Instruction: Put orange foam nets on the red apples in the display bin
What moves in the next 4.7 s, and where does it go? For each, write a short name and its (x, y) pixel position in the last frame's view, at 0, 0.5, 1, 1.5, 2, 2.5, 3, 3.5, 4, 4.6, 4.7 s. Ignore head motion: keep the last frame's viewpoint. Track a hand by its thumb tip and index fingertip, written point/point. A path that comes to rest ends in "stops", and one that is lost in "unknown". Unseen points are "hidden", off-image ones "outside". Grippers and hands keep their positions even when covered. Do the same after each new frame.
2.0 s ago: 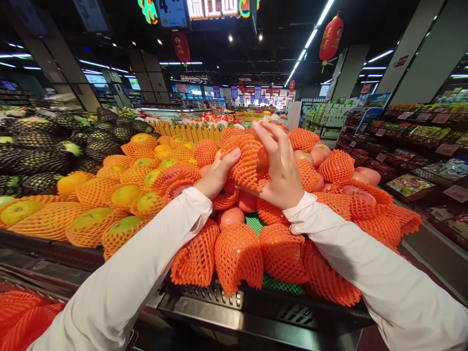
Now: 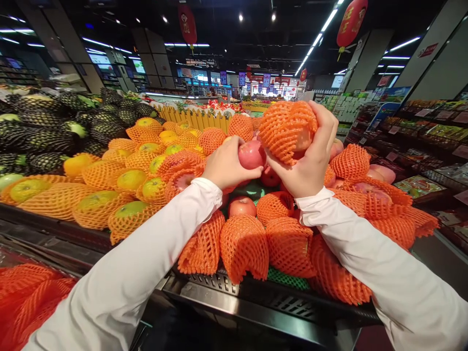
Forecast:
orange foam net: (287, 130) (257, 161) (260, 173) (262, 181) (263, 175) (259, 182) (259, 173) (272, 146) (271, 147) (258, 178) (258, 179)
red-yellow apple: (294, 135) (264, 161) (264, 174) (267, 181) (268, 176) (264, 182) (264, 174) (273, 150) (273, 151) (261, 178) (261, 179)
red apple: (252, 155) (227, 137) (227, 137) (227, 135) (227, 135) (226, 138) (227, 148) (236, 152) (230, 151) (224, 149) (228, 150)
left hand: (263, 171)/(249, 150) (240, 142)/(220, 129) (241, 142)/(222, 127) (242, 143)/(224, 125) (243, 142)/(222, 126) (242, 152)/(224, 122) (241, 150)/(240, 137) (250, 159)/(253, 142) (248, 149)/(242, 156) (234, 144)/(229, 146) (239, 153)/(230, 143)
right hand: (273, 147)/(312, 103) (255, 177)/(258, 141) (246, 187)/(255, 144) (269, 185)/(265, 172) (271, 161)/(268, 151) (261, 192)/(268, 164) (257, 183)/(268, 158) (263, 139)/(270, 129) (263, 141)/(269, 125) (272, 187)/(254, 168) (270, 194)/(254, 170)

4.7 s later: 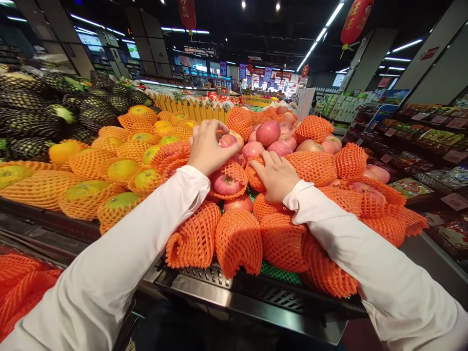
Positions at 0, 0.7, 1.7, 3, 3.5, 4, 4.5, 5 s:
orange foam net: (256, 175) hidden hidden (261, 183) stops
red apple: (227, 143) (244, 158) (248, 154) (248, 156) (248, 164) (253, 160) (250, 156) (250, 156)
orange foam net: hidden hidden hidden hidden hidden outside (282, 119) (279, 132)
left hand: (238, 147)/(228, 136) (256, 173)/(259, 139) outside unknown
right hand: (267, 190)/(252, 165) (250, 180)/(241, 142) (247, 173)/(246, 134) (250, 173)/(238, 146) (245, 183)/(231, 161) (249, 173)/(233, 159) (283, 142)/(298, 111) (284, 144)/(296, 125)

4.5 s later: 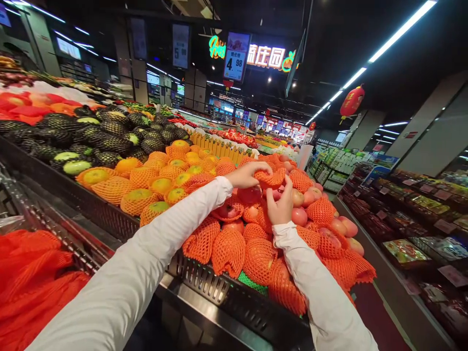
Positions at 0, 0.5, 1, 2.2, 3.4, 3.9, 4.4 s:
orange foam net: (271, 177) (269, 184) (267, 187) (255, 190) (250, 188) (247, 187) (251, 186)
left hand: (258, 184)/(269, 180) (252, 172)/(252, 174) (259, 179)/(250, 183) (257, 179)/(258, 172) (241, 183)/(240, 185) (243, 188)/(242, 186) (241, 183)/(243, 184)
right hand: (270, 191)/(281, 175) (271, 191)/(280, 181) (267, 193)/(274, 197) (260, 203)/(260, 204) (261, 191)/(260, 186) (255, 198)/(258, 184) (258, 200)/(259, 200)

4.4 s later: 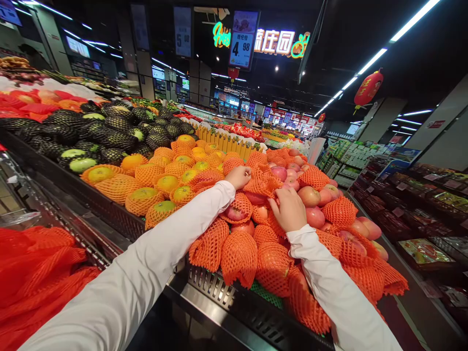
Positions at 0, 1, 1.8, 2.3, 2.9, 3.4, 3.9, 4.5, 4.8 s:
red apple: (258, 195) (258, 197) (260, 202) (283, 186) (284, 184) (272, 186) (258, 169) (257, 169) (255, 175)
orange foam net: (262, 183) (258, 193) (260, 202) (282, 184) (284, 182) (271, 185) (258, 168) (257, 168) (255, 174)
left hand: (250, 179)/(253, 181) (257, 181)/(257, 183) (268, 182)/(262, 186) (268, 182)/(265, 175) (267, 187)/(260, 182) (261, 185)/(275, 172) (263, 161)/(264, 165) (260, 181)/(255, 154) (260, 189)/(250, 162)
right hand: (271, 198)/(272, 198) (272, 196)/(261, 185) (262, 214)/(266, 198) (275, 196)/(292, 184) (279, 193)/(300, 182) (270, 199)/(285, 182) (289, 190)/(296, 175) (268, 210)/(278, 205) (267, 210)/(278, 206)

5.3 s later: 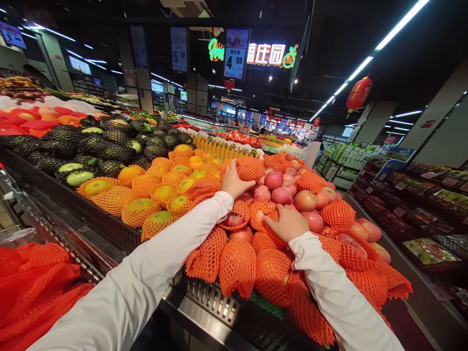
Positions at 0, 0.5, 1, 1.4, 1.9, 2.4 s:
red apple: (249, 170) (250, 167) (258, 170) (258, 170) (258, 169) (261, 173)
orange foam net: (249, 169) (250, 166) (258, 169) (258, 169) (258, 168) (261, 172)
left hand: (254, 183)/(241, 162) (257, 178)/(240, 164) (256, 176)/(245, 157) (255, 181)/(251, 166) (248, 176)/(253, 171) (255, 187)/(259, 180)

